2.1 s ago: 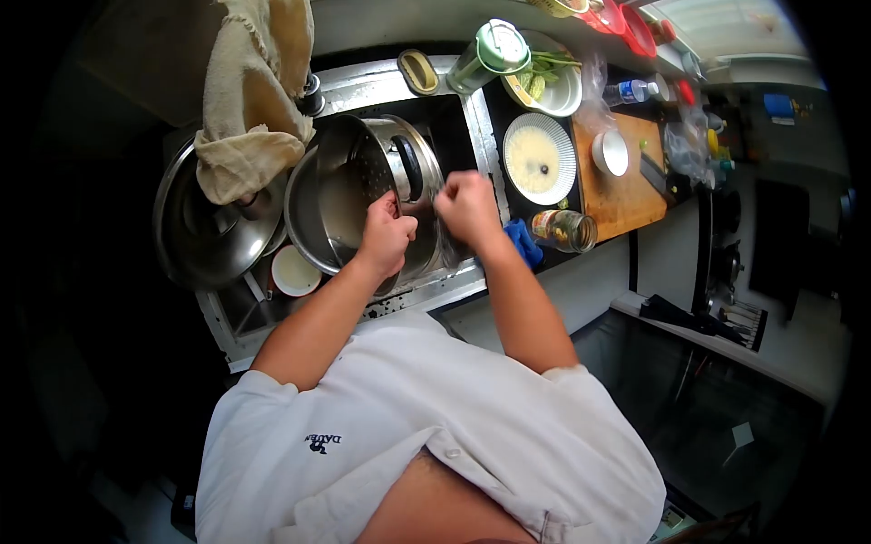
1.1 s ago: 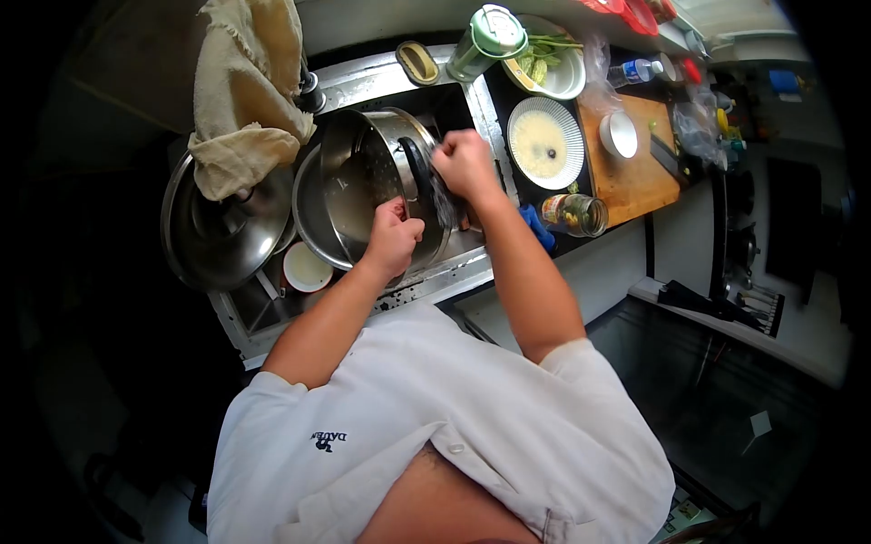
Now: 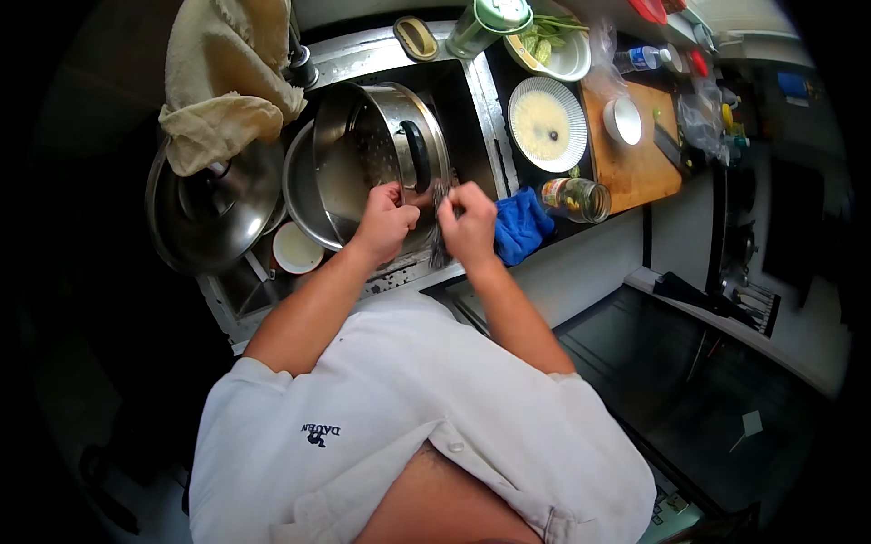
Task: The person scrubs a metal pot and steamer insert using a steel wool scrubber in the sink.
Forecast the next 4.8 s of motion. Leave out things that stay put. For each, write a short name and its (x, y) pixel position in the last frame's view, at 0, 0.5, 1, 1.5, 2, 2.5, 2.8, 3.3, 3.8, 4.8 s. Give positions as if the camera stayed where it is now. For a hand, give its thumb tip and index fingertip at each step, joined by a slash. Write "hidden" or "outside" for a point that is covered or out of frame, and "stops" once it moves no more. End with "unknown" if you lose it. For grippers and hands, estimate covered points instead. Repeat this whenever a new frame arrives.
steel steamer insert with black handles: (380, 160) (380, 162) (393, 178) (406, 161) (389, 156) (372, 147) (366, 151) stops
steel wool scrubber: (441, 237) (444, 221) (450, 207) (439, 192) (436, 205) (435, 190) (430, 169) (430, 162) (427, 160) (425, 134)
left hand: (416, 212)/(426, 193) (417, 214)/(424, 189) (396, 82)/(409, 93) (414, 171)/(416, 121) (406, 169)/(410, 128) (402, 162)/(408, 133) (396, 161)/(399, 136) (397, 162)/(397, 141) (393, 162)/(392, 144) (394, 164)/(393, 151)
right hand: (447, 198)/(453, 204) (448, 179)/(453, 182) (445, 170)/(450, 171) (448, 140)/(453, 146) (442, 158)/(445, 165) (431, 143)/(438, 149) (422, 128)/(429, 132) (418, 121)/(426, 124) (414, 116)/(422, 121) (405, 95)/(412, 96)

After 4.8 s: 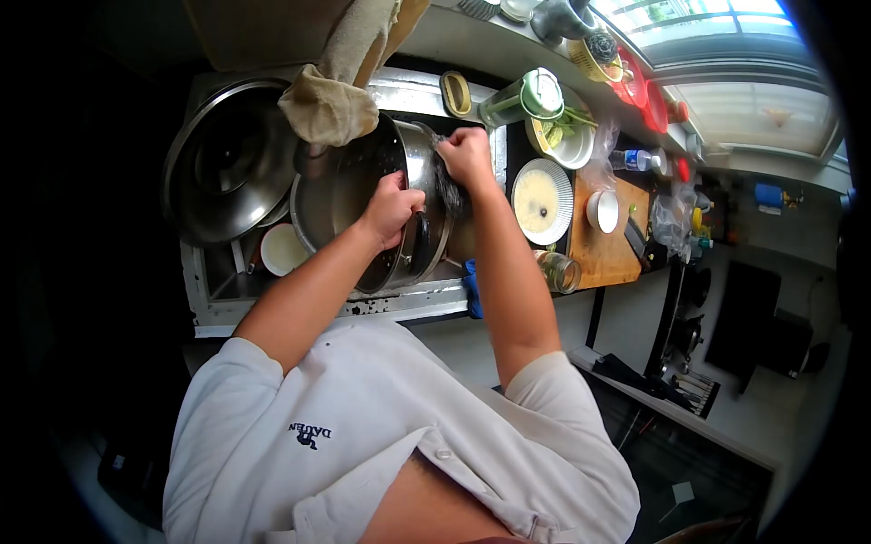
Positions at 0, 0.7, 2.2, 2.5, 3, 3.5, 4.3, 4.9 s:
steel wool scrubber: (448, 184) (449, 244) (461, 178) (447, 181) (445, 194) (453, 177) (455, 173) (458, 214)
right hand: (443, 144)/(447, 148) (451, 206)/(456, 212) (476, 132)/(474, 133) (473, 195)/(479, 180) (454, 183)/(456, 173) (448, 171)/(453, 159) (452, 175)/(454, 173) (453, 215)/(456, 215)

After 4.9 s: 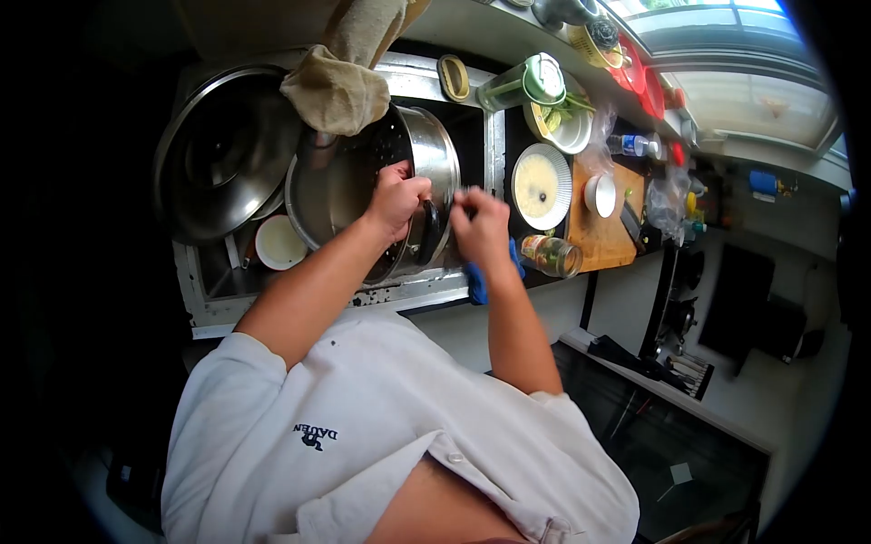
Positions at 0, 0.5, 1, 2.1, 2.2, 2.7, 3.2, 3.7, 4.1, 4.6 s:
steel steamer insert with black handles: (412, 174) (414, 176) (411, 179) (452, 206) (453, 205) (410, 191) (407, 191) (410, 192) (418, 191) (433, 197)
steel wool scrubber: (463, 201) (463, 173) (465, 176) (485, 288) (483, 290) (443, 275) (449, 246) (449, 244) (450, 239) (459, 230)
left hand: (429, 188)/(432, 180) (430, 186)/(432, 180) (429, 184)/(434, 175) (473, 265)/(478, 252) (469, 276)/(477, 254) (451, 214)/(442, 223) (438, 216)/(438, 232) (445, 217)/(440, 241) (450, 218)/(441, 239) (446, 221)/(445, 220)
right hand: (458, 202)/(461, 203) (460, 173)/(459, 170) (460, 173)/(461, 174) (490, 279)/(498, 268) (491, 276)/(499, 265) (439, 268)/(443, 260) (461, 222)/(460, 226) (461, 224)/(463, 224) (469, 215)/(469, 219) (477, 204)/(491, 195)

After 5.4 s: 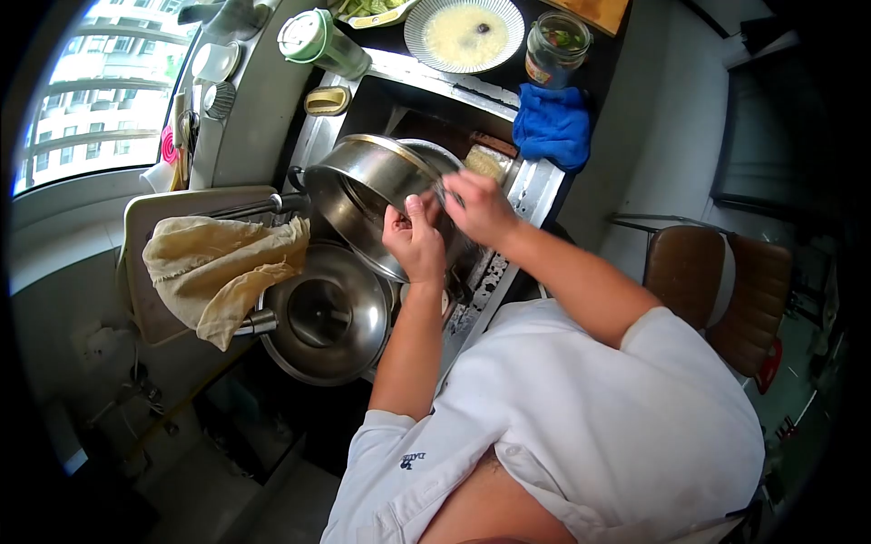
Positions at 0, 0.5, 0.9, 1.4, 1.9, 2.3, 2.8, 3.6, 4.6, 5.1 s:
steel wool scrubber: (453, 207) (466, 220) (465, 222) (470, 229) (486, 253) (448, 198) (445, 201) (469, 240) (479, 245) (469, 244)
left hand: (412, 197)/(418, 196) (423, 198)/(429, 204) (424, 200)/(430, 207) (424, 200)/(429, 210) (423, 199)/(428, 199) (424, 200)/(426, 198) (423, 206)/(428, 209) (424, 205)/(430, 208) (430, 207)/(436, 214) (433, 204)/(434, 224)
right hand: (448, 195)/(447, 189) (461, 209)/(463, 204) (465, 220)/(463, 211) (465, 224)/(465, 215) (463, 218)/(468, 208) (422, 162)/(425, 156) (446, 205)/(444, 179) (457, 214)/(461, 203) (463, 218)/(471, 215) (458, 211)/(458, 205)

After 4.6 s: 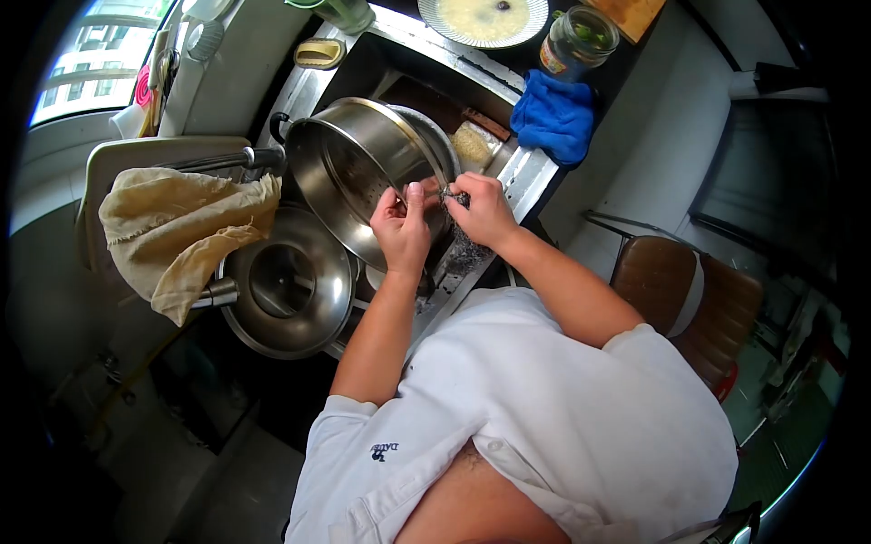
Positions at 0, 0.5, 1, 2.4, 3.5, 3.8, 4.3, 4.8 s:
steel steamer insert with black handles: (365, 174) (363, 174) (364, 174) (360, 174) (358, 179) (355, 180) (347, 184) (348, 189)
steel wool scrubber: (461, 228) (452, 226) (455, 228) (435, 187) (412, 137) (441, 185) (450, 193) (455, 187)
left hand: (418, 182)/(423, 190) (421, 179)/(419, 200) (419, 180)/(416, 203) (415, 184)/(418, 195) (423, 189)/(418, 215) (420, 195)/(419, 215) (414, 193)/(414, 212) (420, 196)/(419, 204)
right hand: (449, 197)/(458, 196) (445, 189)/(447, 184) (448, 196)/(455, 194) (417, 133)/(422, 128) (374, 96)/(379, 94) (419, 142)/(426, 137) (426, 150)/(437, 146) (432, 147)/(441, 146)

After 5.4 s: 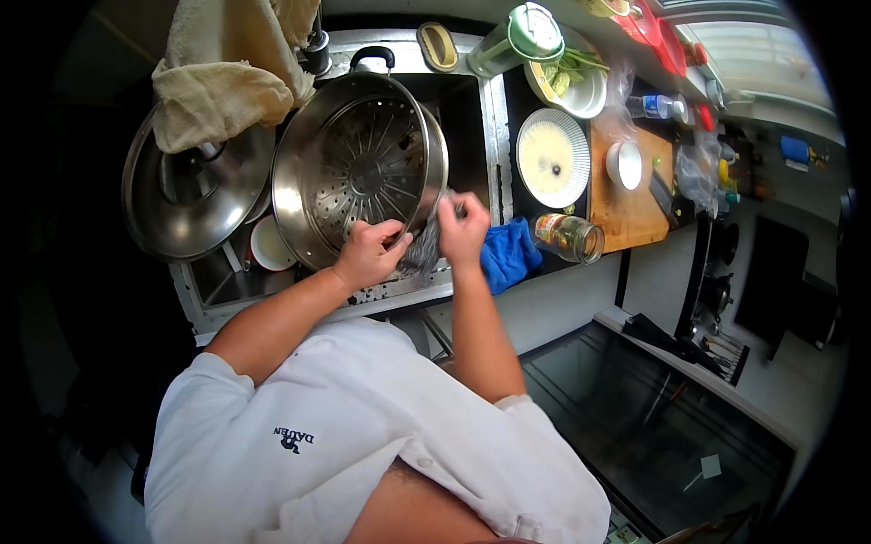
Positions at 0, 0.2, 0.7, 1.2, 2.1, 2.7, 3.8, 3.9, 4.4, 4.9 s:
steel steamer insert with black handles: (359, 171) (361, 174) (361, 175) (360, 177) (404, 204) (389, 206) (380, 180) (377, 178) stops
steel wool scrubber: (429, 242) (443, 190) (443, 194) (444, 195) (442, 234) (422, 243) (439, 218) (436, 215) (443, 223) (447, 209)
left hand: (410, 236)/(399, 240) (411, 237)/(400, 242) (413, 237)/(402, 240) (414, 238)/(403, 240) (396, 235)/(390, 242) (430, 150)/(423, 160) (427, 195)/(417, 200) (424, 190)/(410, 201) (427, 182)/(416, 192) (427, 183)/(415, 190)
right hand: (443, 199)/(447, 203) (450, 141)/(455, 145) (449, 149)/(452, 152) (451, 149)/(455, 149) (467, 215)/(465, 200) (437, 209)/(435, 206) (446, 209)/(454, 210) (446, 207)/(452, 209) (439, 219)/(447, 217) (446, 205)/(452, 205)

